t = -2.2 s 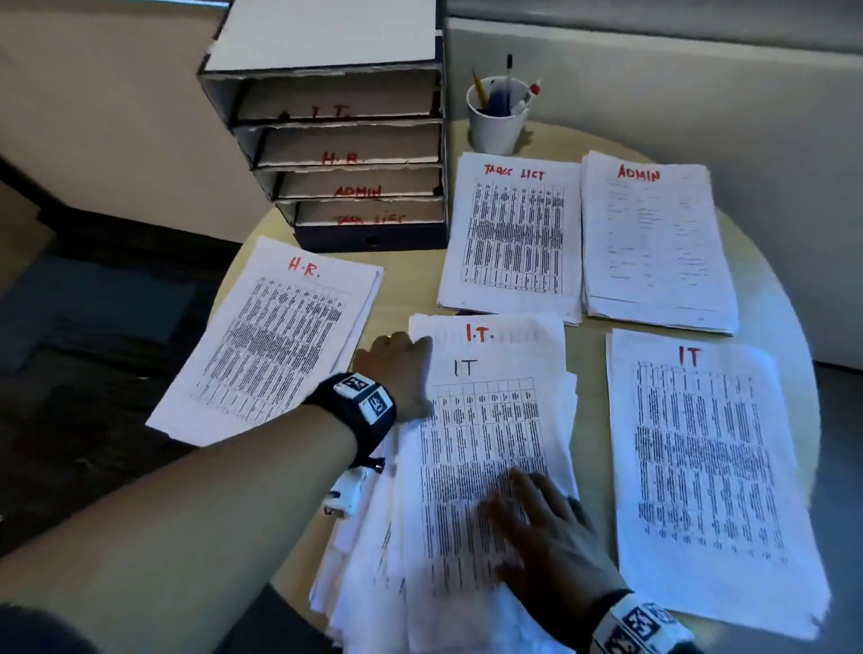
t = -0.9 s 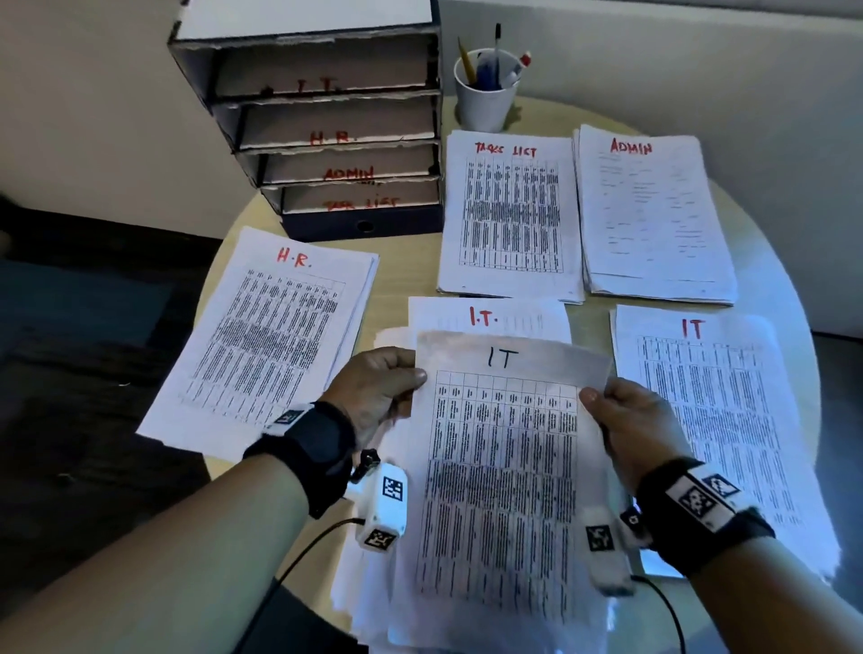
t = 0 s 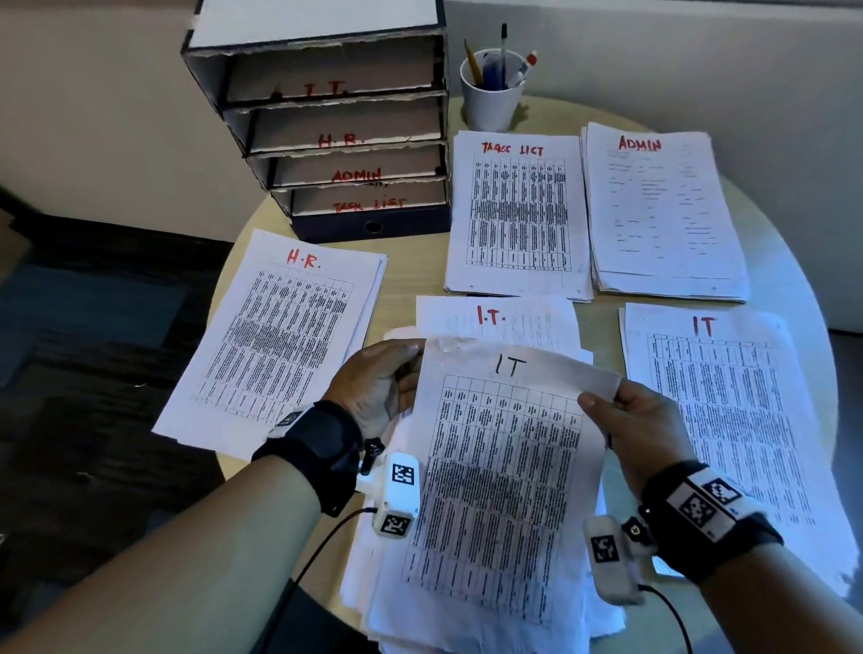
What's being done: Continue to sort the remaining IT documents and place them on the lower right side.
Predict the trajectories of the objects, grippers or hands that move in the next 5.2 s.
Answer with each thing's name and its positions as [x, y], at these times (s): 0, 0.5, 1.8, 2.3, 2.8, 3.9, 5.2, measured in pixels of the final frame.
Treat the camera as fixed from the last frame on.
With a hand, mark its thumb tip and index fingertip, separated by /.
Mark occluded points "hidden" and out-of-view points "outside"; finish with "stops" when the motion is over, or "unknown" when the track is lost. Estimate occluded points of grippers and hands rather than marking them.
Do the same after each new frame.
bunch of IT sheets: [496, 494] [497, 501] [542, 517] [530, 512] [528, 497] [548, 478] [545, 495]
left hand: [423, 352]/[436, 352] [435, 383]/[435, 372] [438, 324]/[443, 309] [417, 328]/[407, 335] [444, 358]/[456, 369] [455, 340]/[410, 347] [440, 357]/[436, 365]
right hand: [583, 398]/[580, 383] [590, 405]/[577, 391] [612, 450]/[622, 449] [593, 443]/[598, 382] [585, 420]/[585, 407] [602, 399]/[607, 334] [597, 406]/[606, 399]

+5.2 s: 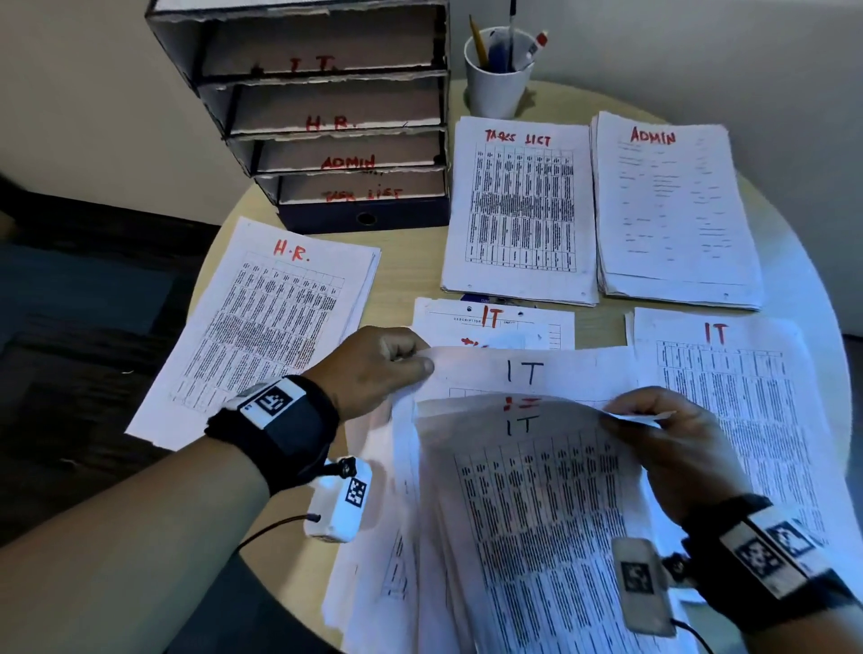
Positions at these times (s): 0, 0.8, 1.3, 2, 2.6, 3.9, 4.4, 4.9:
bunch of IT sheets: [542, 519] [560, 522] [548, 523] [509, 477] [524, 458] [508, 400] [697, 496] [754, 463]
left hand: [433, 366]/[429, 374] [417, 355]/[396, 370] [437, 400]/[438, 393] [458, 430]/[438, 394] [513, 430]/[527, 405] [449, 446]/[447, 399] [787, 521]/[756, 515] [470, 442]/[445, 403]
right hand: [600, 422]/[611, 416] [619, 438]/[629, 424] [617, 464]/[614, 396] [596, 384]/[603, 368] [563, 417]/[543, 337] [606, 447]/[625, 397] [811, 596]/[834, 547] outside

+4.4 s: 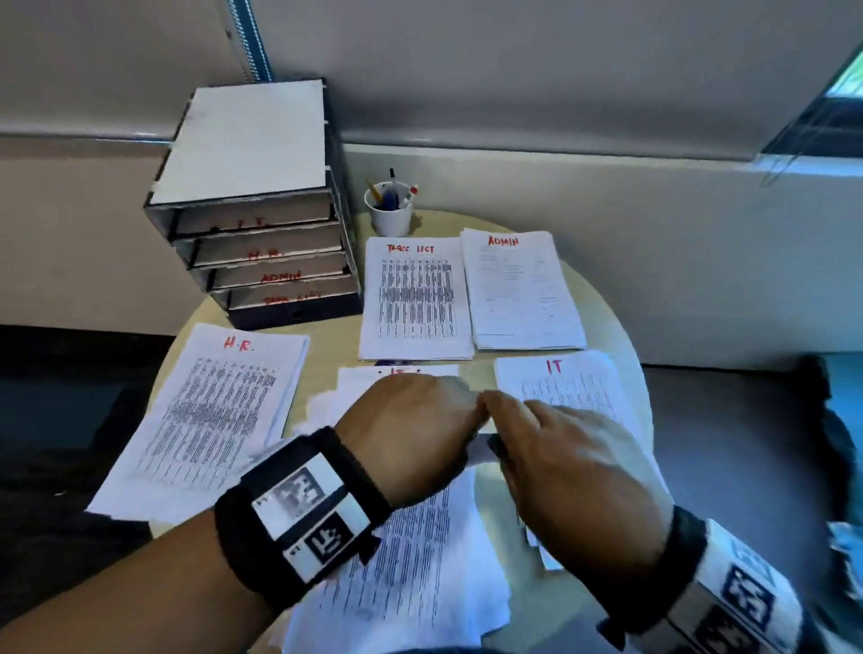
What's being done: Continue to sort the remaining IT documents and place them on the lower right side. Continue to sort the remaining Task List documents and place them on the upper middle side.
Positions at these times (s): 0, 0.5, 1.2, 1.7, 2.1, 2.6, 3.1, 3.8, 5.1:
bunch of IT sheets: [481, 448] [590, 456] [566, 441] stops
bunch of Tasks List sheets: [398, 539] [398, 539] [398, 539] [417, 532] [430, 530] [435, 538] [437, 536] [441, 553] [440, 554]
left hand: [477, 428]/[465, 428] [373, 462]/[356, 439] [374, 514]/[344, 480] [366, 526]/[344, 519] [346, 430]/[355, 409] [358, 432]/[364, 428] [339, 423]/[345, 431] [371, 432]/[376, 396] [350, 391]/[351, 384]
right hand: [504, 469]/[497, 436] [675, 473]/[673, 480] [574, 457]/[584, 441] [452, 466]/[472, 442] [476, 458]/[480, 469] [494, 476]/[493, 466] [507, 477]/[490, 468] [487, 491]/[476, 482] [487, 496]/[474, 477]

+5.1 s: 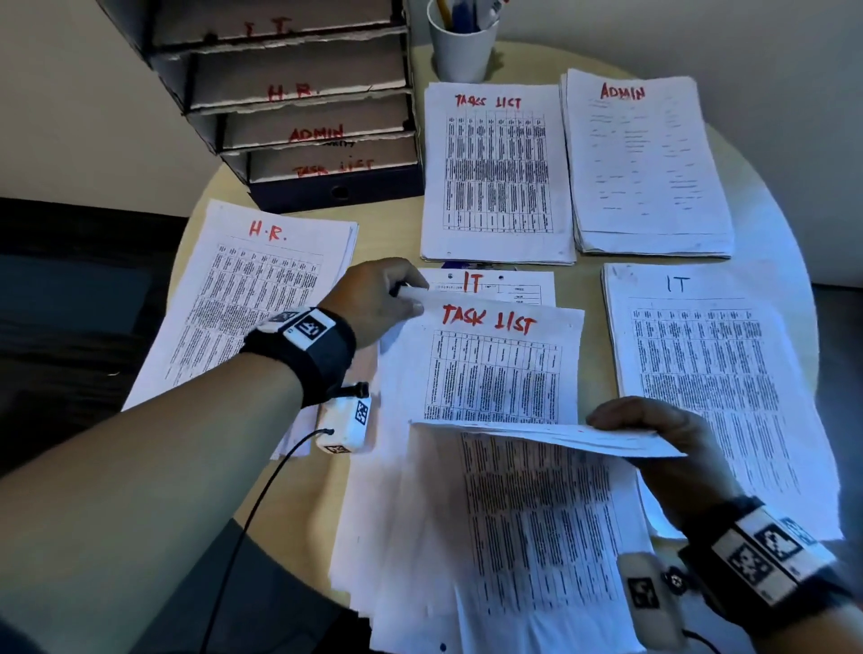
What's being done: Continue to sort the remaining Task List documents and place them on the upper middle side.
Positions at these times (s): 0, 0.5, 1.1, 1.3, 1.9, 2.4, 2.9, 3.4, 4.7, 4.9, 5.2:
bunch of Tasks List sheets: [539, 512] [536, 511] [536, 489] [545, 495] [528, 510] [529, 478] [530, 495] [533, 487] [529, 462] [504, 422] [510, 414]
left hand: [421, 302]/[422, 292] [402, 304]/[409, 286] [443, 348]/[445, 350] [447, 405]/[451, 410] [397, 361]/[403, 351] [418, 330]/[399, 345] [398, 359]/[405, 344] [416, 342]/[394, 356] [422, 392]/[415, 385] [430, 409]/[412, 390] [444, 416]/[417, 387]
right hand: [600, 448]/[599, 433] [601, 446]/[594, 433] [587, 439]/[593, 425] [585, 418]/[589, 388] [591, 455]/[593, 442] [574, 429]/[583, 415] [612, 448]/[608, 430] [581, 415]/[592, 387] [590, 386]/[591, 374] [571, 371]/[576, 351] [552, 400]/[563, 360]

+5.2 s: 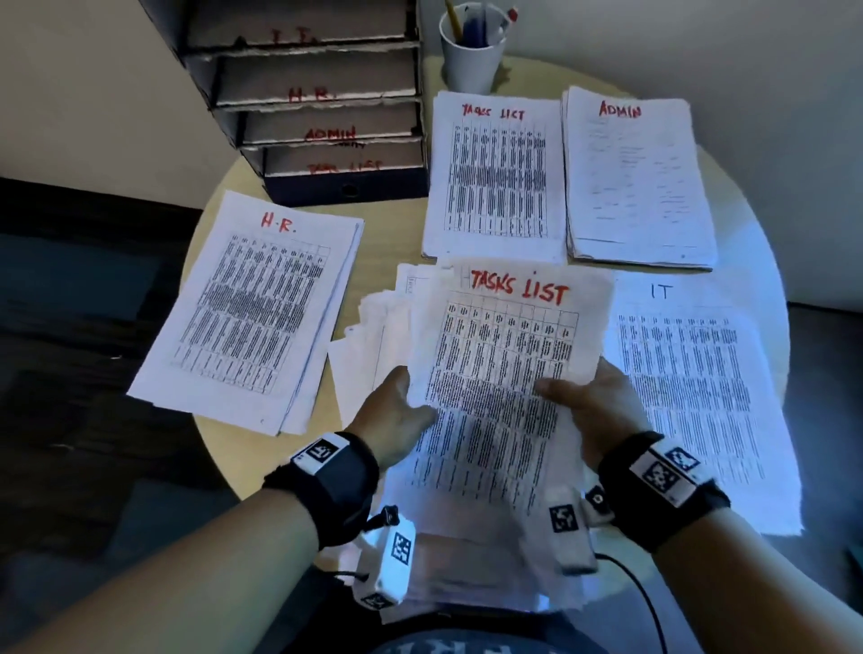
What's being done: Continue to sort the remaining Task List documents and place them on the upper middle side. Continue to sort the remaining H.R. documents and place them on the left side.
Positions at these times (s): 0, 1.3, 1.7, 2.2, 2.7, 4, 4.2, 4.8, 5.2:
bunch of Tasks List sheets: [496, 405] [495, 295] [470, 328] [463, 336] [482, 319] [543, 179] [505, 178] [497, 181] [497, 181]
left hand: [434, 402]/[411, 376] [403, 330]/[392, 293] [368, 348]/[392, 317] [360, 349]/[371, 292] [389, 331]/[400, 284] [407, 435]/[399, 399] unknown
right hand: [535, 391]/[548, 356] [567, 350]/[581, 348] [551, 359]/[569, 336] [532, 365]/[555, 339] [546, 361]/[557, 334] [601, 212]/[597, 226] [557, 200]/[561, 220] [502, 397]/[508, 378] [488, 518]/[484, 445]

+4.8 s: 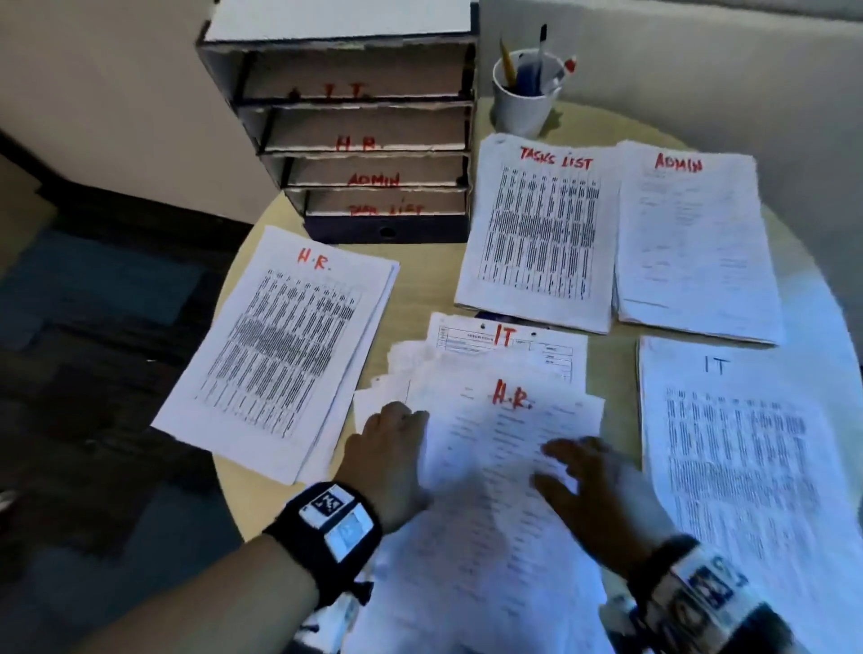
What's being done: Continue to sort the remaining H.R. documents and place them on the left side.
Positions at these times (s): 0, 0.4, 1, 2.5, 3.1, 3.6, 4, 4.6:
bunch of H.R. sheets: [492, 512] [487, 501] [508, 476] [540, 542] [568, 542] [545, 533] [557, 523] [539, 543]
left hand: [434, 497]/[422, 415] [446, 435]/[422, 395] [447, 447]/[429, 427] [450, 375]/[413, 377] [411, 382]/[420, 372] [457, 432]/[462, 392] [435, 417]/[423, 412] [417, 440]/[427, 435]
right hand: [534, 475]/[541, 452] [509, 607]/[509, 519] [576, 450]/[594, 430] [577, 466]/[582, 463] [635, 485]/[654, 471] [630, 489]/[654, 485] [639, 464]/[651, 462] [618, 516]/[622, 495]

